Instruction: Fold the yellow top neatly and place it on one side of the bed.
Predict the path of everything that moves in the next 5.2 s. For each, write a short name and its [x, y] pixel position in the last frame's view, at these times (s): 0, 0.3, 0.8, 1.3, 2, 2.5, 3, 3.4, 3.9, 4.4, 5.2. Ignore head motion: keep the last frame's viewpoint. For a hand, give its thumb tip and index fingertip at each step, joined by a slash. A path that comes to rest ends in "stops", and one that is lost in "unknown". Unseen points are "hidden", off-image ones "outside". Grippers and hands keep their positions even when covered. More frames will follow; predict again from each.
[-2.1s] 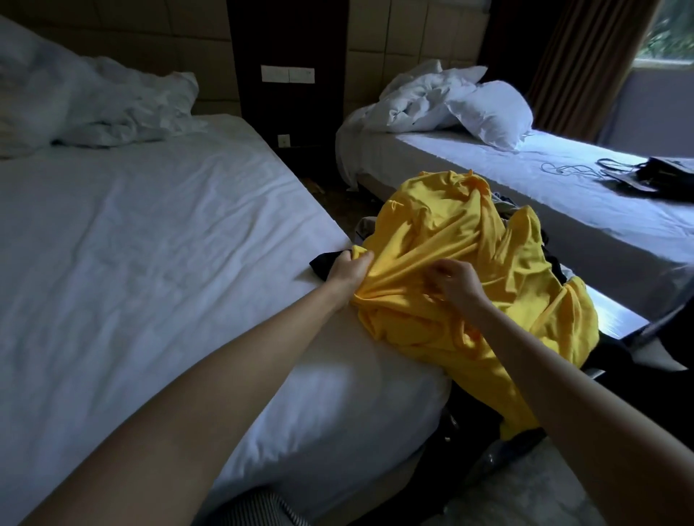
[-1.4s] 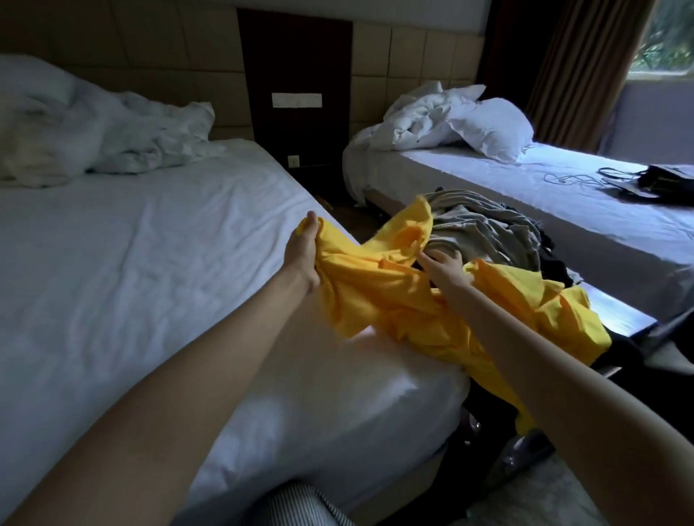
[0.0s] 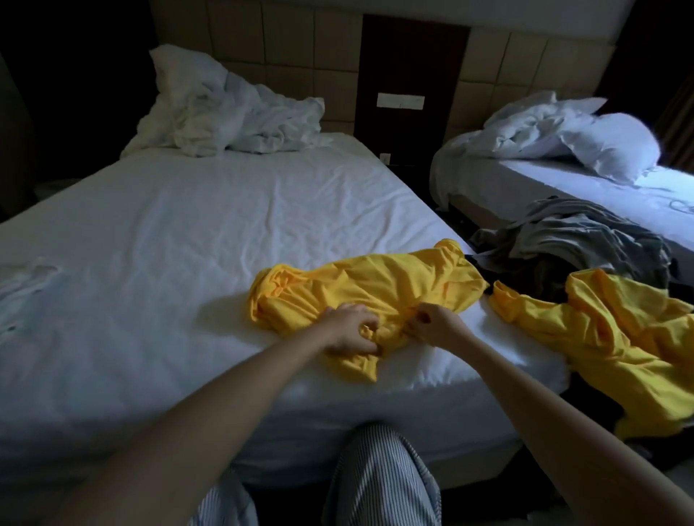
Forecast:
yellow T-shirt: [363, 293] [368, 297] [366, 295] [325, 313] [300, 295] [280, 268] [264, 263] [258, 215] [283, 228] [265, 264] [269, 263]
left hand: [378, 349]/[378, 325] [444, 299]/[429, 293] [431, 282]/[427, 289] [293, 307]/[297, 252] [233, 185]/[228, 193] [184, 210]/[152, 209] [180, 174]/[164, 166] [139, 114]/[140, 126] [157, 117]/[138, 118] [163, 194]/[136, 166] [161, 209]/[149, 214]
right hand: [410, 320]/[419, 326] [430, 366]/[428, 366] [461, 322]/[473, 300] [351, 271]/[351, 268] [348, 260]/[355, 260] [362, 219]/[377, 210] [356, 151]/[354, 149] [365, 124]/[364, 129] [377, 128]/[389, 121] [369, 185]/[368, 159] [364, 206]/[363, 202]

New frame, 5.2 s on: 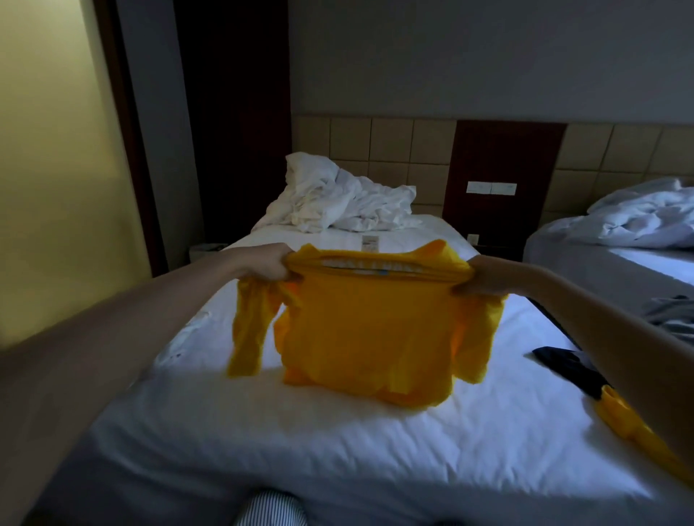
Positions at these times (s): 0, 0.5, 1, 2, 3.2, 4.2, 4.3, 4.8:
yellow T-shirt: [369, 331] [365, 331] [359, 247] [349, 307] [344, 353] [345, 355] [343, 352] [363, 355]
left hand: [298, 280]/[292, 284] [303, 294]/[298, 289] [309, 243]/[308, 223] [297, 353]/[293, 336] [247, 380]/[248, 379] [216, 327]/[233, 320] [251, 305]/[268, 310] [319, 365]/[319, 346]
right hand: [454, 291]/[453, 288] [433, 300]/[434, 292] [416, 243]/[417, 232] [419, 344]/[420, 340] [372, 443]/[378, 423] [255, 467]/[257, 433] [255, 467]/[257, 430] [256, 492]/[256, 431]

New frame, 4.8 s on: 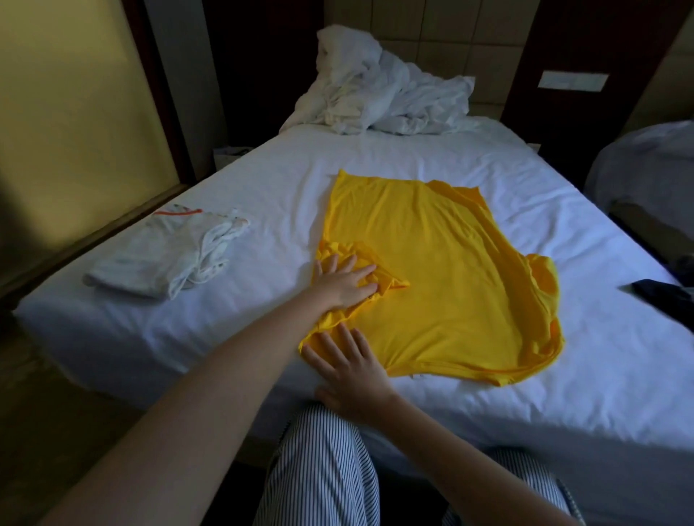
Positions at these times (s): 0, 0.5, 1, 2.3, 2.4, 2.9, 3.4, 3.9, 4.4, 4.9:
yellow T-shirt: [428, 277] [428, 273] [428, 273] [446, 268] [432, 267] [424, 271] [417, 272] [417, 272] [426, 287] [433, 295]
left hand: [376, 284]/[373, 264] [375, 316]/[374, 290] [528, 293]/[517, 302] [598, 285]/[582, 278] [623, 324]/[590, 302] [476, 257]/[483, 256] [434, 282]/[427, 269] [483, 310]/[484, 292] [356, 369]/[348, 320] [316, 326]/[329, 310]
right hand: [316, 406]/[312, 348] [403, 342]/[397, 320] [535, 348]/[535, 319] [584, 355]/[597, 352] [579, 358]/[599, 351] [552, 355]/[572, 319] [557, 357]/[529, 340] [539, 367]/[516, 332] [504, 382]/[507, 344] [550, 366]/[542, 378]

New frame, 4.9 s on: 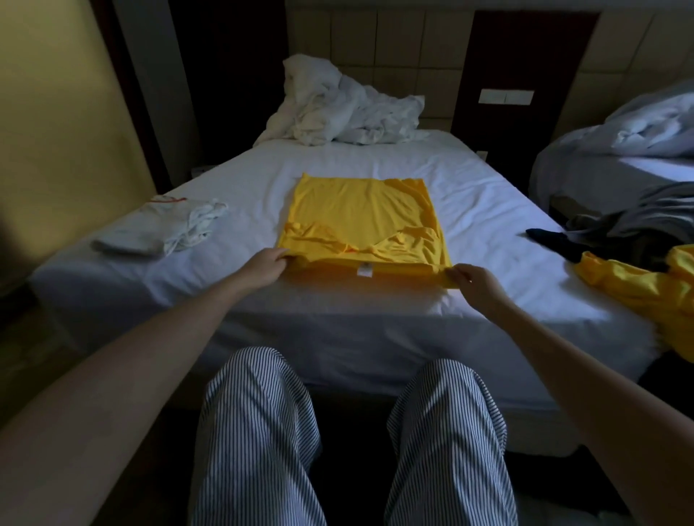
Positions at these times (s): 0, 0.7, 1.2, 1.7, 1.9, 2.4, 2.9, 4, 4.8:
yellow T-shirt: [363, 228] [364, 268] [364, 246] [359, 267] [360, 271] [361, 264] [357, 237] [365, 247] [353, 206]
left hand: [281, 261]/[292, 253] [279, 235]/[276, 241] [310, 184]/[299, 191] [317, 206]/[309, 205] [314, 207]/[289, 203] [309, 200]/[293, 194] [290, 232]/[271, 221] [375, 222]/[361, 206] [312, 136]/[304, 143]
right hand: [448, 271]/[446, 283] [459, 235]/[454, 241] [421, 171]/[420, 182] [405, 207]/[411, 211] [406, 210]/[426, 209] [411, 200]/[422, 197] [368, 232]/[371, 228] [341, 254]/[337, 268] [419, 168]/[416, 169]

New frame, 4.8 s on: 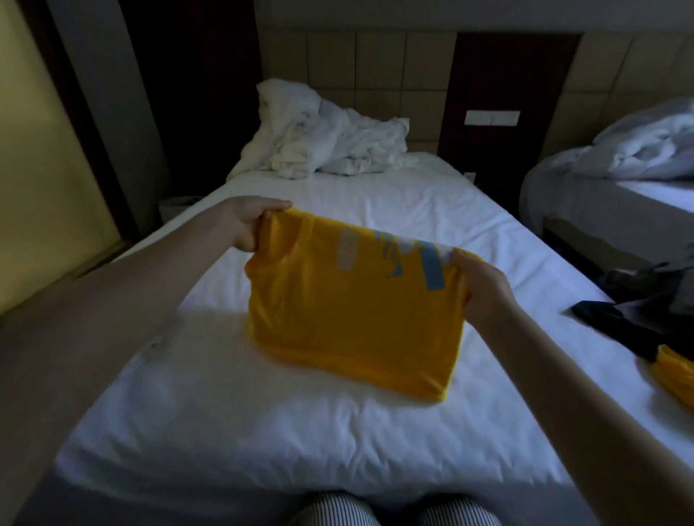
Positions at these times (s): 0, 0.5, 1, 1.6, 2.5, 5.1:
yellow T-shirt: [358, 304] [356, 210] [348, 334] [349, 350] [344, 346] [111, 344]
left hand: [297, 211]/[287, 222] [270, 162]/[264, 155] [263, 337]/[254, 349] [345, 329]/[345, 323] [281, 348]/[250, 341] [56, 333]/[42, 330]
right hand: [448, 254]/[446, 258] [460, 199]/[456, 197] [456, 358]/[460, 379] [362, 331]/[359, 317] [329, 300]/[333, 280] [127, 345]/[178, 317]

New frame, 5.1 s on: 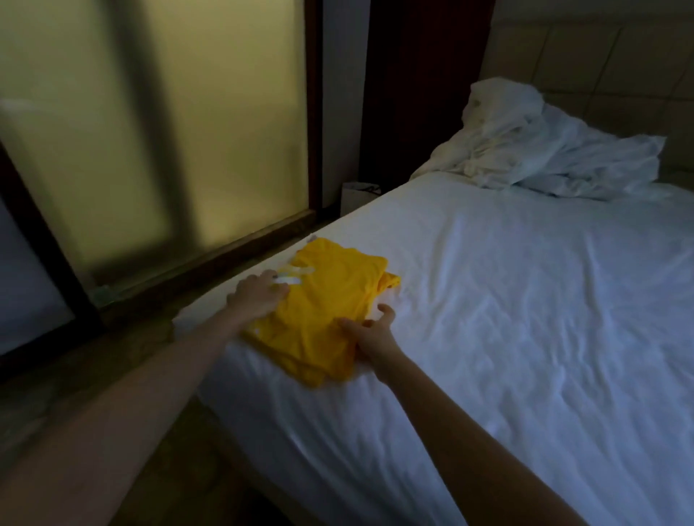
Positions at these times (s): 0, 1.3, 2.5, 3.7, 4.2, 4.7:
yellow T-shirt: [320, 309] [364, 343] stops
left hand: [288, 284]/[277, 277] [553, 420]/[545, 431] outside [648, 430]/[646, 437] outside outside
right hand: [340, 319]/[377, 306] [625, 456]/[606, 425] outside outside outside outside

